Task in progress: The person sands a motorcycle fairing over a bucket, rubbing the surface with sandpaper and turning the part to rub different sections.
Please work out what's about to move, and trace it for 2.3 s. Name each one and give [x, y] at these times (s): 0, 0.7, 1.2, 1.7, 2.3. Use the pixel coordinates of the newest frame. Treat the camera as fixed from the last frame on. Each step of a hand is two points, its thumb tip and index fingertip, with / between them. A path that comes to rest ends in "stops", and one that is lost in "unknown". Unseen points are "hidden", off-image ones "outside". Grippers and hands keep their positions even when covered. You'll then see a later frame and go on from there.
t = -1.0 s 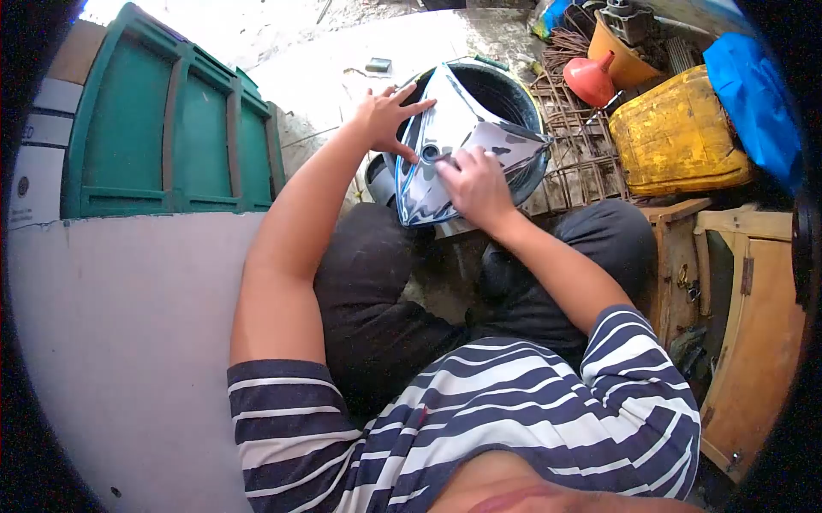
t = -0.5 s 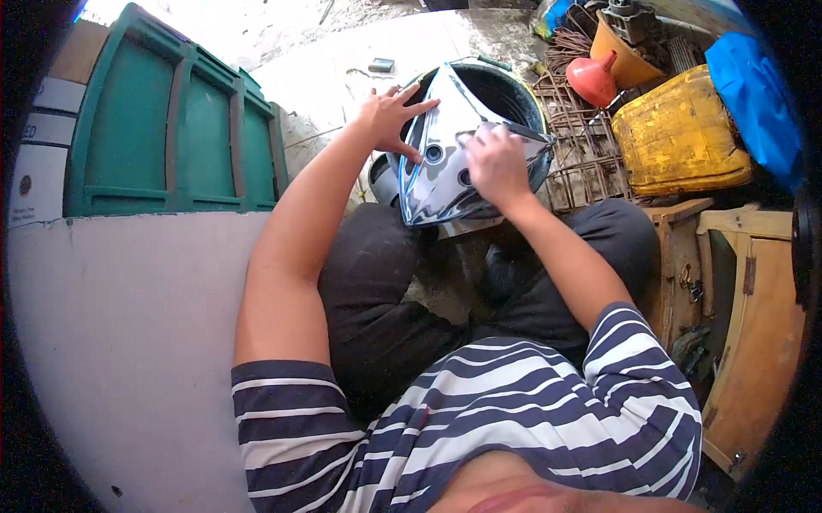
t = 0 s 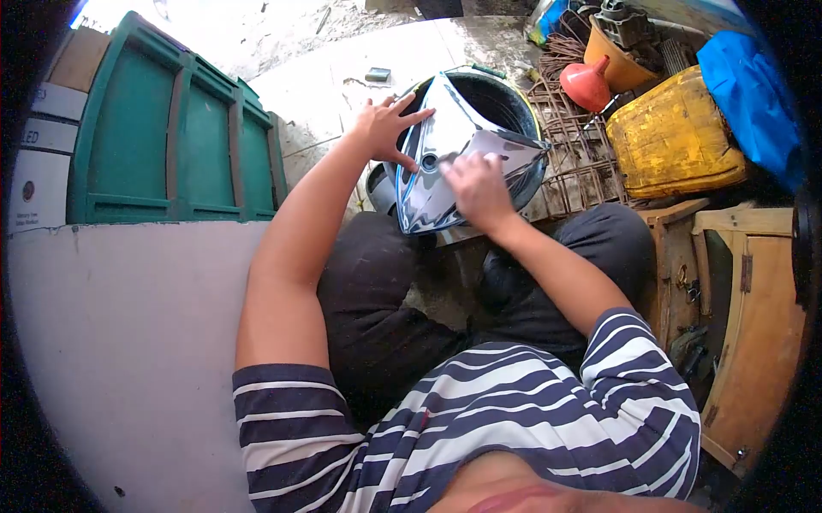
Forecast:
small gray piece of sandpaper: [448, 160] [449, 155] [447, 157] [464, 140] [463, 143]
right hand: [455, 178]/[446, 167] [456, 177]/[445, 162] [447, 175]/[441, 158] [463, 159]/[452, 150] [463, 161]/[454, 157]

